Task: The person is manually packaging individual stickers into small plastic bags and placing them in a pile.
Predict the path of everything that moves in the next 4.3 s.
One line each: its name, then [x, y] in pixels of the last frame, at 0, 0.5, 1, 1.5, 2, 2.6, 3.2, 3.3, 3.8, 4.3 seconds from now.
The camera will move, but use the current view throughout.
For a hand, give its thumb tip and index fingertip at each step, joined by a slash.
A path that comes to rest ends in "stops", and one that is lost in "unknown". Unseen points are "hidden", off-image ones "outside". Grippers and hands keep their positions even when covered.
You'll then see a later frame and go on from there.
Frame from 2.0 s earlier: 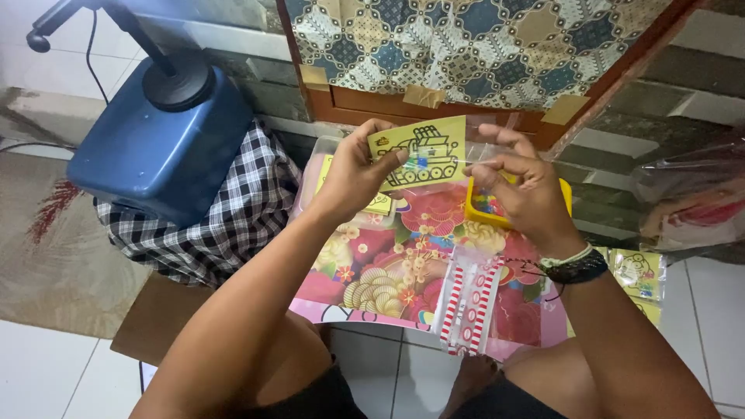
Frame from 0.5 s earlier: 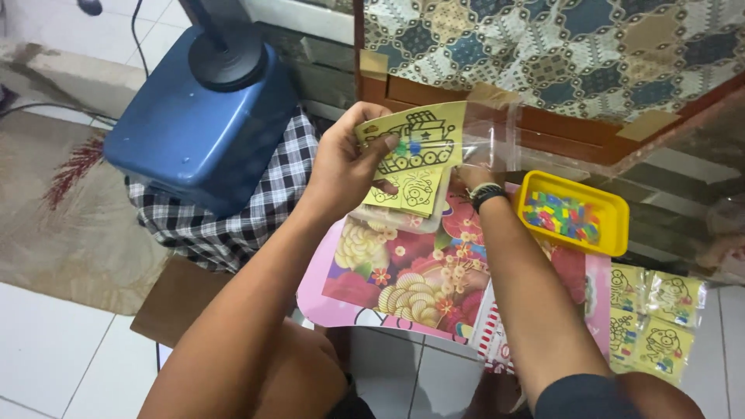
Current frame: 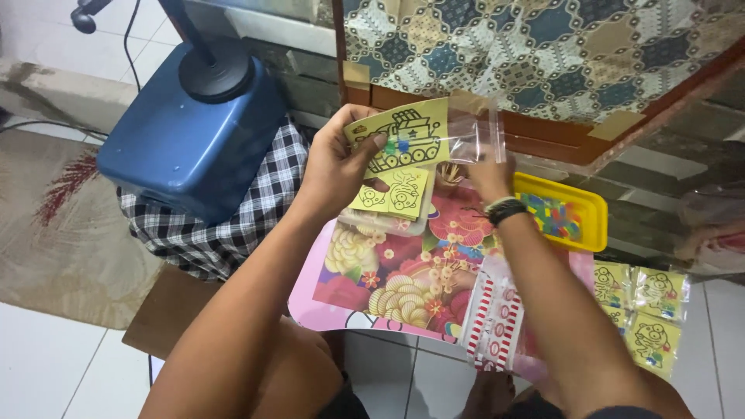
yellow tank picture card in a clear bag: [402, 137] [465, 144] [482, 165] [495, 187] [496, 193] [493, 177] [482, 154] [485, 156] [477, 218] [474, 223]
wooden toothpick: hidden [621, 152] [567, 158] [520, 184] [505, 189] hidden hidden hidden hidden hidden
left hand: [382, 137]/[380, 121] [445, 145]/[441, 128] [460, 160]/[456, 143] [473, 184]/[473, 162] [481, 184]/[478, 176] [474, 170]/[473, 160] [456, 160]/[448, 152] [462, 165]/[452, 156] [479, 205]/[485, 186] [486, 186]/[489, 187]
right hand: [460, 156]/[465, 153] [629, 163]/[636, 152] [565, 181]/[567, 170] [530, 197]/[537, 186] [518, 202]/[524, 196] [567, 175]/[544, 174] [580, 163]/[601, 138] [554, 172]/[563, 147] [513, 188]/[512, 183] [510, 194]/[510, 191]

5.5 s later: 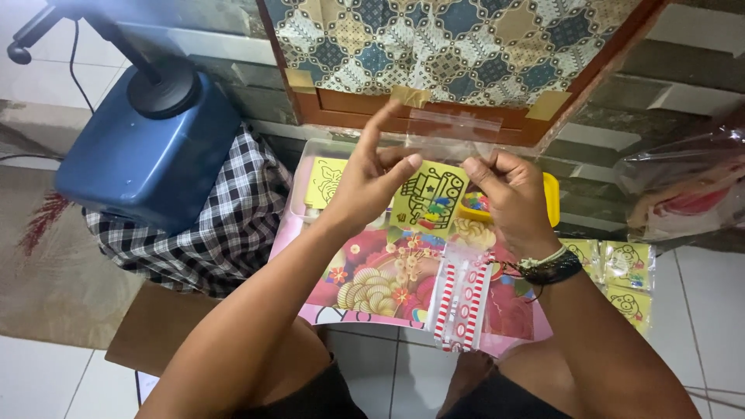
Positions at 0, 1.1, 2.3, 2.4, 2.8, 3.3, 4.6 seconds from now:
yellow tank picture card in a clear bag: [428, 199] [426, 192] [436, 186] [442, 185] [565, 159] [670, 300] hidden
left hand: [416, 158]/[404, 104] [412, 180]/[420, 161] [414, 170]/[411, 154] [417, 169]/[412, 155] [409, 162]/[406, 161] [362, 171]/[362, 169] [394, 201]/[403, 194]
right hand: [468, 160]/[468, 176] [454, 180]/[459, 162] [460, 174]/[466, 177] [465, 172]/[471, 174] [590, 166]/[594, 160] [686, 308]/[691, 308] [536, 218]/[535, 220]

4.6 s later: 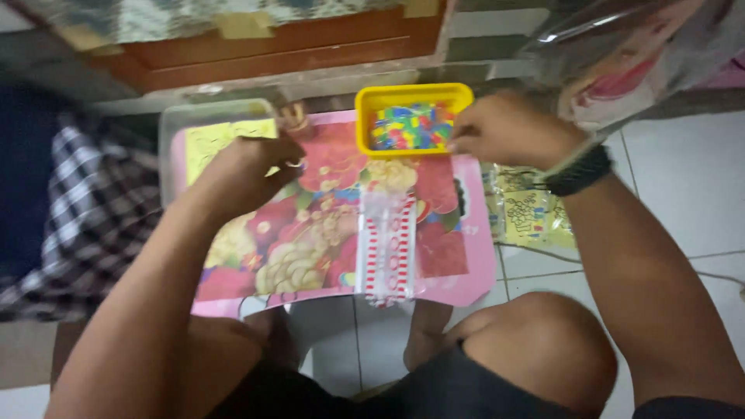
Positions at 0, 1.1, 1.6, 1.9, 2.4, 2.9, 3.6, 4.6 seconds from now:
small clear plastic bag: hidden [388, 196] [293, 106] [269, 85] [252, 108] [192, 66] [270, 150] [259, 153]
left hand: [286, 172]/[296, 161] [260, 202]/[261, 171] [276, 154]/[276, 137] [190, 95]/[194, 86] [245, 136]/[235, 106] [203, 100]/[192, 77] [267, 180]/[277, 156] [271, 168]/[266, 165]
right hand: [461, 147]/[462, 149] [386, 169]/[387, 171] [325, 81]/[323, 78] [335, 89]/[334, 90] [274, 132]/[280, 125] [281, 128]/[288, 123] [283, 145]/[277, 143] [284, 156]/[287, 158]

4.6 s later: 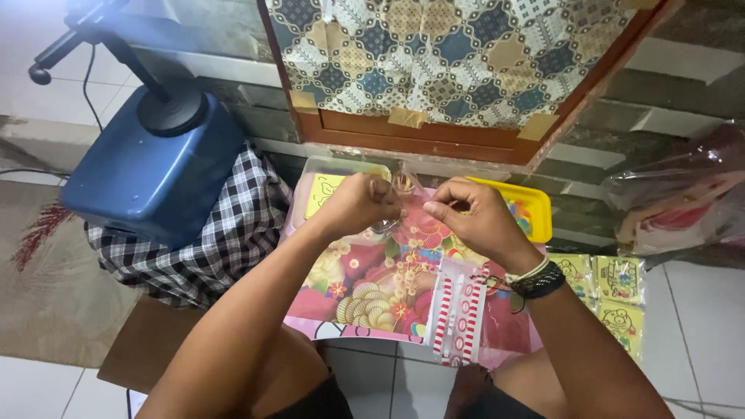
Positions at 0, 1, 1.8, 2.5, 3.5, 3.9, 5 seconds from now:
small clear plastic bag: [403, 204] [391, 231] [411, 219] [409, 205] [406, 209] [374, 213] [282, 152]
yellow fish picture card: [369, 204] [369, 204] [369, 204] [369, 204] [369, 204] [369, 204] [376, 181]
left hand: [402, 217]/[396, 214] [408, 203]/[415, 214] [397, 211]/[401, 203] [401, 206]/[400, 205] [392, 217]/[398, 208] [358, 219]/[358, 216] [288, 185]/[290, 178]
right hand: [430, 210]/[429, 212] [431, 215]/[423, 201] [426, 222]/[422, 207] [424, 218]/[421, 195] [407, 231]/[404, 222] [389, 213]/[384, 204] [411, 183]/[396, 176]

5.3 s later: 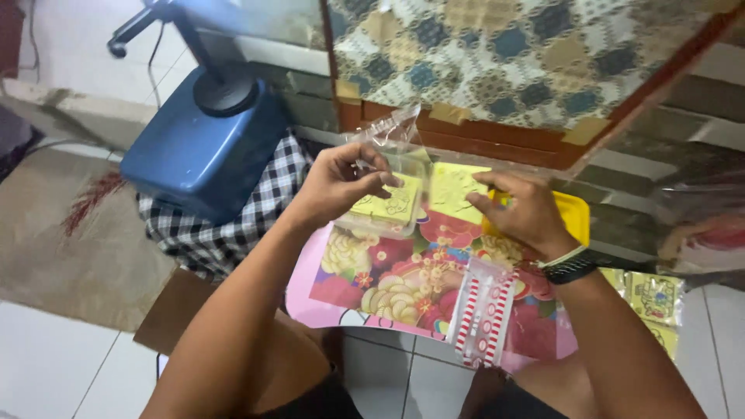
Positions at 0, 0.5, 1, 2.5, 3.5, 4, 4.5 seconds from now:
small clear plastic bag: [384, 136] [452, 148] [463, 176] [479, 219] [466, 225] [495, 179] [476, 180]
yellow fish picture card: [460, 191] [474, 238] [550, 195] [475, 223] [460, 232] [481, 182] [468, 179]
left hand: [388, 178]/[386, 169] [440, 171]/[433, 161] [441, 190]/[445, 183] [465, 225]/[476, 184] [470, 226]/[474, 189] [473, 194]/[465, 166] [458, 191]/[464, 165]
right hand: [471, 201]/[473, 181] [491, 211]/[489, 212] [574, 199]/[599, 167] [501, 208]/[502, 193] [494, 215]/[494, 205] [525, 185]/[529, 183] [514, 193]/[516, 185]

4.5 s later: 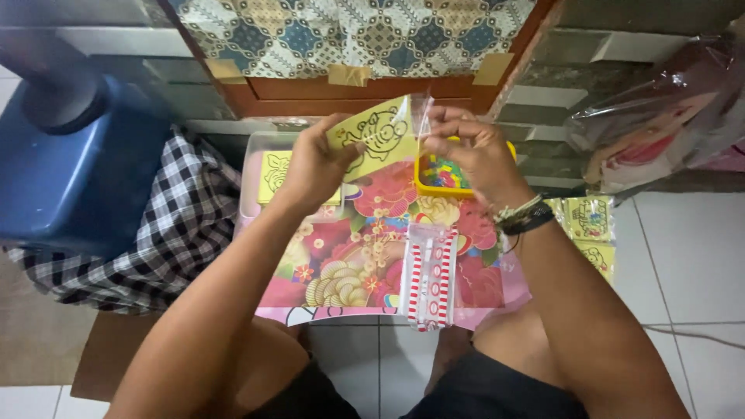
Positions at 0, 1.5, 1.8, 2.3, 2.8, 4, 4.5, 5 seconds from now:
small clear plastic bag: [382, 136] [348, 117] [352, 112] [375, 132] [375, 138] [377, 142] [385, 151] [378, 141]
yellow fish picture card: [372, 137] [334, 122] [336, 118] [363, 135] [363, 142] [364, 144] [375, 152] [363, 145]
bunch of small colorful packets: hidden hidden [490, 122] [424, 154] [406, 152] [412, 142] [386, 153] [374, 151]
left hand: [366, 153]/[366, 122] [323, 141]/[317, 110] [322, 138]/[317, 106] [349, 149]/[349, 120] [351, 155]/[354, 129] [347, 159]/[350, 136] [365, 168]/[365, 144] [365, 159]/[354, 146]
right hand: [422, 143]/[424, 134] [489, 157]/[490, 156] [509, 126]/[506, 122] [445, 149]/[446, 144] [419, 155]/[424, 153] [431, 143]/[436, 137] [407, 157]/[411, 146] [428, 137]/[418, 147]

